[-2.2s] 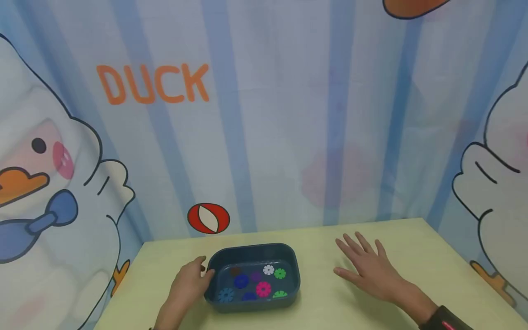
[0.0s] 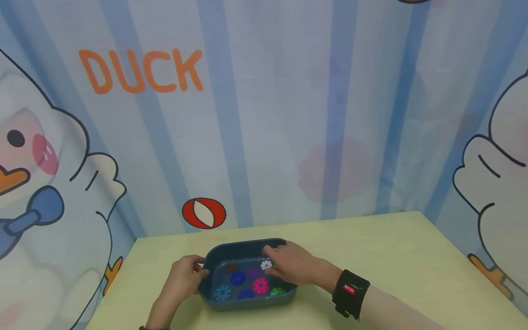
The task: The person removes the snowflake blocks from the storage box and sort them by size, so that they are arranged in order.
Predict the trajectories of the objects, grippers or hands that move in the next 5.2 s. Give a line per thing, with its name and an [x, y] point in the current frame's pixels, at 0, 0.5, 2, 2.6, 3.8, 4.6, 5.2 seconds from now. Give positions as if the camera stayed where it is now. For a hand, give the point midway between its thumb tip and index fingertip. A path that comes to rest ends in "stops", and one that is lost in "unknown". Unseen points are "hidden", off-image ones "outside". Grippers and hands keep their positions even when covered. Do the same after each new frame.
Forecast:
small green snowflake block: hidden hidden [274, 256] [292, 251] [312, 261] [310, 268] [310, 267]
right hand: [265, 257] [270, 258] [271, 249] [287, 243] [306, 252] [303, 255] [286, 238]

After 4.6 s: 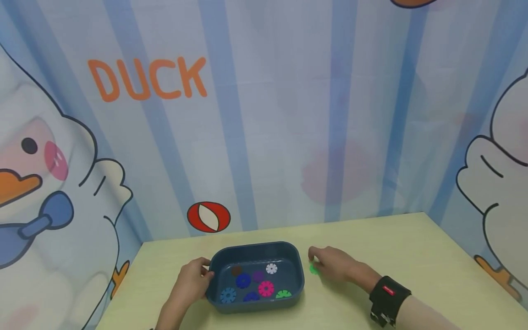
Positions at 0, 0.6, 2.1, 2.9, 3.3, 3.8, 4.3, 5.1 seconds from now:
brown snowflake block: [237, 270] [237, 270] [237, 270] hidden hidden hidden hidden [245, 255]
right hand: [307, 257] [290, 240] [245, 251] [233, 258] [233, 260] [235, 262] [233, 260] [242, 250]

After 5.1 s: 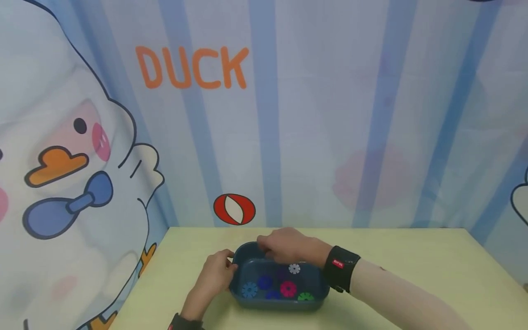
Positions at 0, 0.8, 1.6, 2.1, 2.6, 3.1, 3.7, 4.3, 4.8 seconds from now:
brown snowflake block: [268, 254] [293, 245] [313, 248] [328, 250] [340, 256] [351, 265] [353, 273] [352, 276] [353, 278]
right hand: [266, 248] [287, 243] [306, 245] [319, 245] [331, 249] [340, 257] [343, 264] [342, 265] [336, 256]

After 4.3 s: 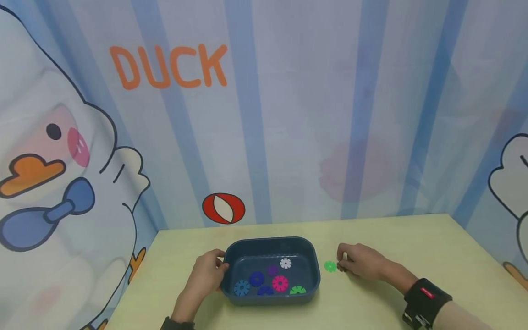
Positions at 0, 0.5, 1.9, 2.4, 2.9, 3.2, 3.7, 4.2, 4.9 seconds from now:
purple snowflake block: [273, 270] [273, 270] [273, 270] [273, 270] [273, 270] [273, 270] hidden hidden [282, 256]
right hand: [332, 256] [326, 248] [285, 242] [274, 245] [269, 250] [267, 254] [268, 261] [271, 263] [278, 252]

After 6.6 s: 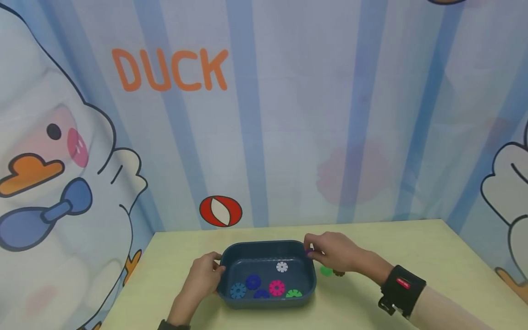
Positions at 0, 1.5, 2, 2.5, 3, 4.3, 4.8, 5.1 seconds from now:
purple snowflake block: [310, 252] [331, 255] [343, 257] [349, 265] [350, 266] stops
right hand: [303, 247] [323, 250] [333, 251] [338, 256] [340, 258] [315, 245] [296, 246] [286, 246]

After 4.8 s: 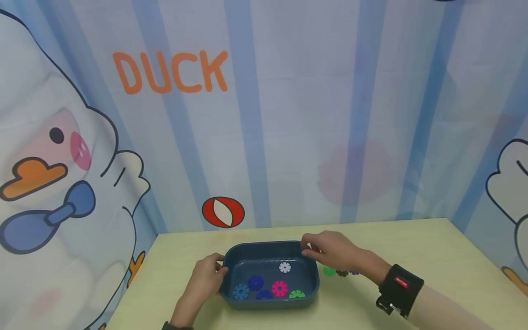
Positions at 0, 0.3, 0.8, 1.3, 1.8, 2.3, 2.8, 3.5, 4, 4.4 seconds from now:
white snowflake block: [285, 267] [285, 267] [285, 267] [285, 267] [285, 267] [282, 269] [288, 253] [322, 243] [346, 244] [357, 246]
right hand: [299, 246] [289, 247] [281, 252] [278, 257] [281, 259] [280, 261] [283, 247] [313, 241] [333, 240] [343, 244]

